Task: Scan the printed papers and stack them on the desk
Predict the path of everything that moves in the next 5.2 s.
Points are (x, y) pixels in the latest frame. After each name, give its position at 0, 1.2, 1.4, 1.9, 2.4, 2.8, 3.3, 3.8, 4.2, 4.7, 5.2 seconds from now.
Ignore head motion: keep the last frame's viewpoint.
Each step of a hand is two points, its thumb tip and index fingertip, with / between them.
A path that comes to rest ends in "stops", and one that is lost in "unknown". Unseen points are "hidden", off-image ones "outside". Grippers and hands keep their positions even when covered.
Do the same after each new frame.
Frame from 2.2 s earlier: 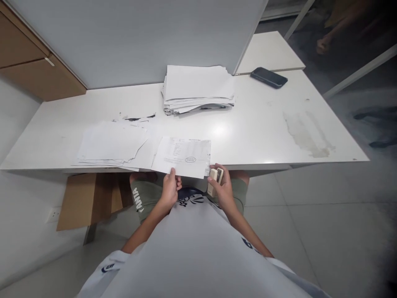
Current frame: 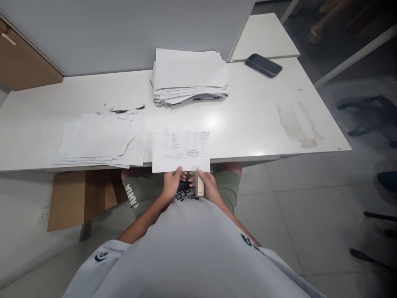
cream stapler: (200, 184) (217, 190) (229, 188) (184, 192) (186, 192) (192, 190) (198, 189) (202, 185) (204, 186) (203, 190) (198, 187)
printed paper with oval stamp: (181, 151) (195, 69) (192, 71) stops
printed form with table: hidden hidden hidden hidden hidden hidden (110, 125) (166, 141) (182, 150) (184, 161) (192, 157)
left hand: (183, 166)/(185, 174) (191, 69)/(186, 75) (159, 111)/(157, 118) (119, 161)/(116, 150) (116, 153)/(117, 146) (129, 151)/(117, 138) (109, 135)/(114, 138) (157, 154)/(154, 143) (166, 159)/(167, 156) (168, 175)/(169, 172) (177, 171)/(177, 169)
right hand: (198, 171)/(195, 173) (221, 177)/(216, 177) (233, 177)/(225, 178) (175, 187)/(176, 187) (177, 184)/(181, 186) (185, 180)/(188, 183) (191, 179)/(194, 181) (196, 178)/(197, 178) (200, 180)/(195, 178) (199, 180)/(193, 183) (196, 177)/(192, 180)

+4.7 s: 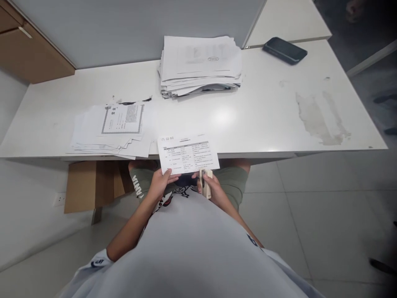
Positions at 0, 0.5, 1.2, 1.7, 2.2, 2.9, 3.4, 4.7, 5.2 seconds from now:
cream stapler: (207, 184) (201, 180) (200, 179) (197, 178) (218, 186) (175, 178) (188, 182) (216, 177) (216, 176)
printed form with table: (188, 154) (197, 150) (197, 151) (197, 80) (194, 68) (196, 62) stops
certificate papers with gray border: (123, 118) (123, 118) (123, 118) (123, 118) (123, 118) (127, 121) (140, 126) (163, 121) (190, 140)
left hand: (172, 167)/(174, 164) (180, 163)/(181, 161) (182, 167)/(183, 165) (172, 106)/(174, 104) (179, 77)/(170, 59) (137, 138)/(138, 129) (141, 143)/(140, 127) (154, 136)/(150, 126) (188, 153)/(192, 143)
right hand: (203, 173)/(197, 176) (200, 170)/(195, 173) (199, 167)/(193, 176) (194, 170)/(192, 167) (218, 177)/(216, 176) (163, 174)/(166, 171) (181, 174)/(182, 172) (215, 167)/(213, 162) (214, 167)/(210, 162)

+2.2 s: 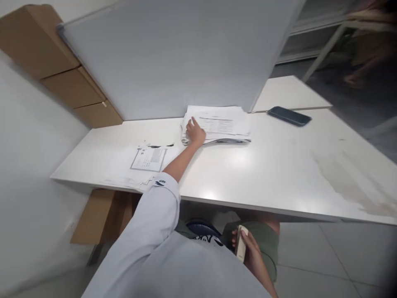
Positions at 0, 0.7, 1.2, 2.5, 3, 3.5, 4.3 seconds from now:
cream stapler: (241, 243) (192, 221) (205, 230) (237, 231) (238, 230) (235, 229) (234, 238)
certificate papers with gray border: (149, 158) (158, 161) (167, 166) (188, 167) (211, 188) (223, 184) (212, 182)
left hand: (202, 130)/(197, 118) (162, 174)/(163, 166) (163, 179)/(166, 165) (177, 175)/(175, 166) (207, 196)/(211, 187) (228, 185)/(231, 178) (206, 204)/(217, 195)
right hand: (240, 231)/(238, 230) (181, 215)/(183, 212) (199, 218)/(200, 216) (236, 218)/(233, 212) (235, 218)/(231, 211) (232, 218)/(229, 212) (227, 225)/(224, 219)

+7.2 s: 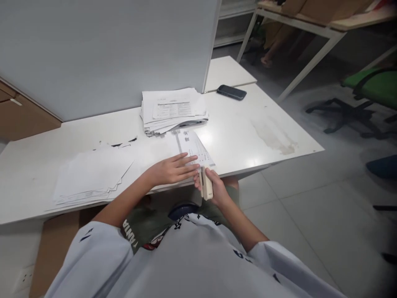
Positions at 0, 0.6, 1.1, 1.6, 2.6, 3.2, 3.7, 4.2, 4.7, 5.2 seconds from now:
cream stapler: (207, 184) (220, 116) (225, 90) (247, 95) (193, 186) (118, 187) (194, 171) (197, 175) (197, 200) (203, 203)
certificate papers with gray border: (191, 150) (172, 89) (165, 116) stops
plain white sheet: hidden hidden (109, 157) (109, 157) (109, 189) (60, 258) (134, 202) hidden hidden hidden
paper with dense text block: hidden hidden hidden hidden hidden (99, 183) (145, 160) (164, 182) (161, 174) (170, 156)
left hand: (186, 175)/(199, 176) (152, 119)/(166, 115) (90, 165)/(80, 151) (113, 193)/(102, 173) (85, 211)/(90, 206) (69, 270)/(76, 265) (128, 203)/(132, 203) (150, 187)/(146, 183) (144, 183)/(147, 185) (170, 164)/(169, 160)
right hand: (204, 168)/(197, 177) (223, 90)/(225, 83) (220, 95)/(226, 89) (237, 99)/(245, 91) (184, 188)/(188, 176) (120, 190)/(116, 181) (176, 170)/(179, 159) (181, 171)/(184, 166) (186, 188)/(192, 181) (199, 190)/(198, 182)

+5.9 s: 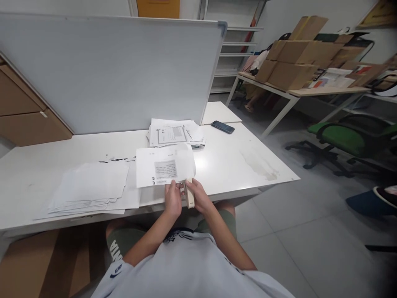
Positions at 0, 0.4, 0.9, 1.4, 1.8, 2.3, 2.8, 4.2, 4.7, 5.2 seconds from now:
cream stapler: (189, 195) (192, 189) (193, 188) (197, 198) (188, 208) (206, 208) (209, 209) (199, 219) (212, 216) (204, 218)
paper with dense text block: (166, 166) (169, 170) (162, 171) (173, 169) (182, 170) (169, 130) stops
white papers with faint outline: hidden hidden hidden hidden hidden hidden (112, 183) (117, 174) (112, 169) (170, 183)
left hand: (176, 176)/(177, 174) (172, 180)/(174, 179) (171, 184)/(166, 175) (174, 186)/(172, 176) (176, 188)/(176, 182) (179, 134)/(176, 134) (127, 192)/(116, 185) (128, 185)/(123, 174) (113, 177)/(115, 179) (147, 177)/(149, 178)
right hand: (185, 180)/(184, 181) (185, 177)/(186, 176) (186, 176)/(187, 174) (185, 185)/(185, 177) (185, 194)/(186, 186) (209, 196)/(209, 197) (212, 196)/(208, 191) (197, 203)/(195, 201) (210, 201)/(209, 200) (202, 199)/(199, 198)

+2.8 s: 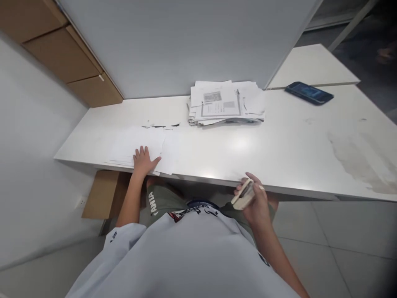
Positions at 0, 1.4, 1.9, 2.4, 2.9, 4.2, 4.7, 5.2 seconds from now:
cream stapler: (244, 195) (228, 199) (246, 201) (235, 201) (245, 191) (238, 190) hidden hidden
white papers with faint outline: (149, 145) (153, 137) (148, 132) (203, 156) (213, 156) (208, 161) (198, 157) (188, 150)
left hand: (160, 156)/(152, 147) (162, 150)/(158, 138) (149, 140)/(150, 142) (180, 145)/(181, 148) (203, 155)/(201, 157) (201, 159)/(198, 162) (191, 155)/(189, 164) unknown
right hand: (253, 183)/(249, 175) (230, 184)/(229, 180) (248, 186)/(246, 184) (238, 182)/(233, 179) (240, 175)/(238, 173) (234, 181)/(231, 183) (294, 81)/(297, 78) (301, 77)/(308, 74)

